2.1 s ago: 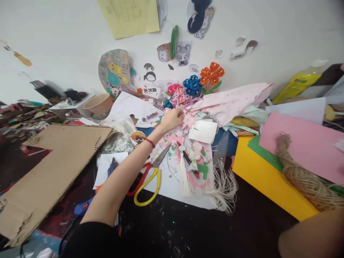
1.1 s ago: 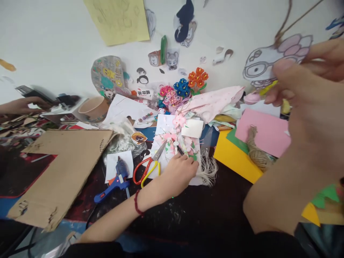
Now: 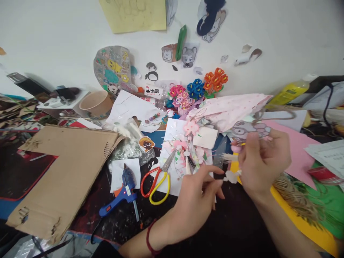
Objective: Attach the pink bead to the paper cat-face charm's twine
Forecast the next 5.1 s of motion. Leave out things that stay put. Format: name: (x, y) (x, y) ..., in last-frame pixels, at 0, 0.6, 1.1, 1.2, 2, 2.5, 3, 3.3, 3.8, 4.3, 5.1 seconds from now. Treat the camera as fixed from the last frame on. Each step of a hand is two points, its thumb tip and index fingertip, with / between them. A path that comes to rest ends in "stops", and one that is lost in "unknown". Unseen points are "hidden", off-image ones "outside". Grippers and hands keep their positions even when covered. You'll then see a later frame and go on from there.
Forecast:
paper cat-face charm with twine loop: (248, 130) (259, 120) (253, 118) (252, 118) (251, 127) (263, 117) (270, 103) (254, 104) (251, 104) (257, 113) (305, 102)
pink bell bead: (236, 148) (243, 139) (238, 138) (237, 137) (235, 145) hidden hidden hidden hidden hidden (260, 124)
white tassel with cord loop: (231, 171) (235, 163) (228, 156) (228, 157) (221, 167) (249, 159) hidden hidden hidden hidden (200, 175)
left hand: (222, 181)/(223, 175) (207, 174)/(201, 182) (203, 156)/(199, 164) (207, 160)/(200, 169) (244, 196)/(243, 172) (294, 191)/(269, 163) (264, 134)/(238, 124) (245, 124)/(228, 125) (231, 126)/(231, 136) (231, 123)/(226, 135) (274, 140)/(253, 138)
right hand: (249, 133)/(258, 135) (264, 119)/(271, 126) (255, 120)/(260, 123) (254, 120)/(258, 123) (256, 127)/(256, 131) (269, 117)/(267, 122) (274, 106)/(276, 112) (258, 106)/(265, 116) (255, 105)/(261, 111) (233, 126)/(239, 127) (271, 113)/(272, 127)

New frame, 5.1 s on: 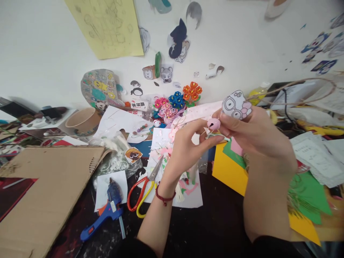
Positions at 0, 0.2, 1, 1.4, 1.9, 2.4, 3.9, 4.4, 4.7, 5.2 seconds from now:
paper cat-face charm with twine loop: (236, 106) (238, 106) (236, 112) (236, 117) (234, 116) (233, 116) (234, 115) (234, 114) stops
pink bell bead: (214, 125) (216, 125) (213, 133) (214, 140) (212, 140) (212, 139) (217, 140) stops
white tassel with cord loop: (184, 179) (184, 174) (185, 173) (187, 169) (185, 170) stops
left hand: (225, 136)/(212, 137) (219, 130)/(214, 138) (219, 130)/(214, 138) (220, 141)/(215, 140) (215, 138)/(211, 139) (213, 136)/(210, 138) stops
right hand: (216, 116)/(224, 127) (218, 116)/(225, 126) (214, 126)/(223, 131) (215, 131)/(223, 134) (213, 133)/(221, 135) (213, 129)/(221, 134) (214, 128)/(225, 136) (215, 123)/(226, 134) (212, 126)/(221, 136) (210, 124)/(223, 135)

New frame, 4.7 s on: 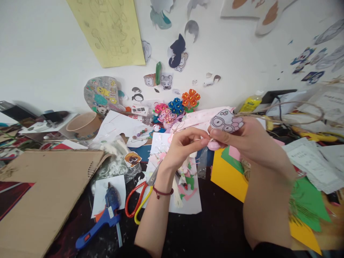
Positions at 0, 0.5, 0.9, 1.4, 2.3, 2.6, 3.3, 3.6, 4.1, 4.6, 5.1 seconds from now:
paper cat-face charm with twine loop: (226, 122) (226, 121) (226, 120) (226, 121) (227, 119) (227, 119) (218, 135) (214, 142) (207, 153) (208, 159) (209, 159)
pink bell bead: (213, 145) (212, 144) (212, 143) (212, 143) (209, 140) (204, 138) (190, 139) (187, 138) (190, 143) (191, 151) (191, 150)
white tassel with cord loop: (182, 174) (182, 173) (182, 172) (183, 172) (182, 170) (180, 171) (171, 168) (172, 166) (174, 163) (176, 166) (176, 166)
left hand: (211, 140)/(209, 140) (210, 140)/(207, 140) (209, 141)/(207, 140) (208, 141)/(207, 140) (206, 137)/(205, 139) (211, 143)/(207, 140) (198, 140)/(190, 145) (193, 139)/(186, 144) (189, 144)/(190, 149) (191, 149)/(192, 145) (190, 149)/(191, 144)
right hand: (209, 131)/(218, 141) (207, 130)/(219, 140) (207, 129)/(217, 139) (206, 130)/(217, 140) (207, 129)/(221, 141) (206, 128)/(222, 141) (210, 130)/(208, 106) (191, 142)/(192, 140) (195, 145)/(197, 148) (197, 151)/(198, 154) (197, 149)/(198, 153)

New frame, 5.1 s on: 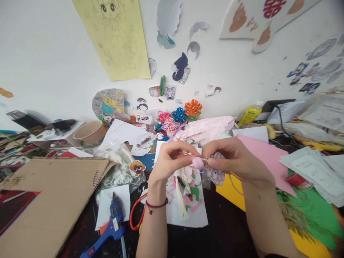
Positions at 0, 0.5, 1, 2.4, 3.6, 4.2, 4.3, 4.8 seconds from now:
paper cat-face charm with twine loop: (216, 172) (216, 169) (216, 169) (214, 165) (219, 157) (221, 163) stops
pink bell bead: (198, 163) (198, 165) (199, 165) (196, 161) (199, 145) (201, 156) stops
left hand: (197, 161)/(198, 156) (197, 160)/(197, 157) (198, 160)/(198, 158) (196, 152)/(195, 153) (199, 154)/(202, 153) (202, 146)/(199, 148) stops
right hand: (204, 162)/(205, 166) (200, 159)/(204, 165) (201, 159)/(205, 165) (200, 162)/(202, 162) (206, 139)/(205, 147) (207, 152)/(205, 158) stops

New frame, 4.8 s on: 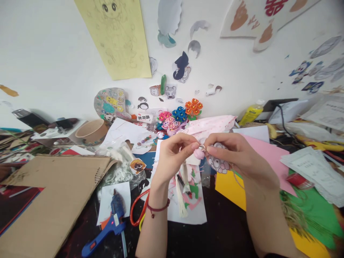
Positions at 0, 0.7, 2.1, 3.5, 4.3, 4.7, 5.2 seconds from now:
paper cat-face charm with twine loop: (219, 160) (217, 160) (219, 162) (207, 206) (218, 194) (214, 185) (217, 200)
pink bell bead: (199, 153) (199, 154) (200, 158) (184, 197) (189, 187) (186, 183) (193, 192)
white tassel with cord loop: (184, 173) (184, 174) (183, 173) (163, 230) (143, 240) (150, 232) (147, 245)
left hand: (199, 145)/(198, 145) (198, 145)/(196, 146) (198, 149)/(197, 148) (182, 186)/(186, 188) (189, 192)/(188, 186) (191, 198)/(193, 188) (196, 205)/(192, 191)
right hand: (205, 148)/(203, 155) (204, 148)/(203, 155) (205, 151)/(206, 158) (190, 198)/(192, 196) (201, 188)/(197, 192) (198, 179)/(193, 184) (202, 181)/(200, 198)

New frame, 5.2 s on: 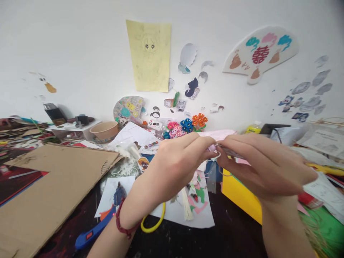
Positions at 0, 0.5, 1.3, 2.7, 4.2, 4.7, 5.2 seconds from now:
paper cat-face charm with twine loop: (231, 153) hidden hidden hidden (214, 149) (212, 157) (210, 159)
pink bell bead: (212, 148) hidden hidden (205, 139) (204, 137) (207, 141) (208, 141)
white tassel with cord loop: (171, 192) (167, 203) hidden (169, 192) (171, 194) (172, 192) (173, 192)
left hand: (216, 151)/(211, 147) (207, 149)/(207, 152) (212, 148)/(217, 141) (211, 144)/(204, 140) (214, 143)/(206, 138) (212, 147)/(208, 142) (212, 147)/(213, 141)
right hand: (218, 145)/(218, 150) (219, 149)/(218, 148) (220, 144)/(219, 143) (213, 145)/(209, 137) (213, 145)/(211, 144) stops

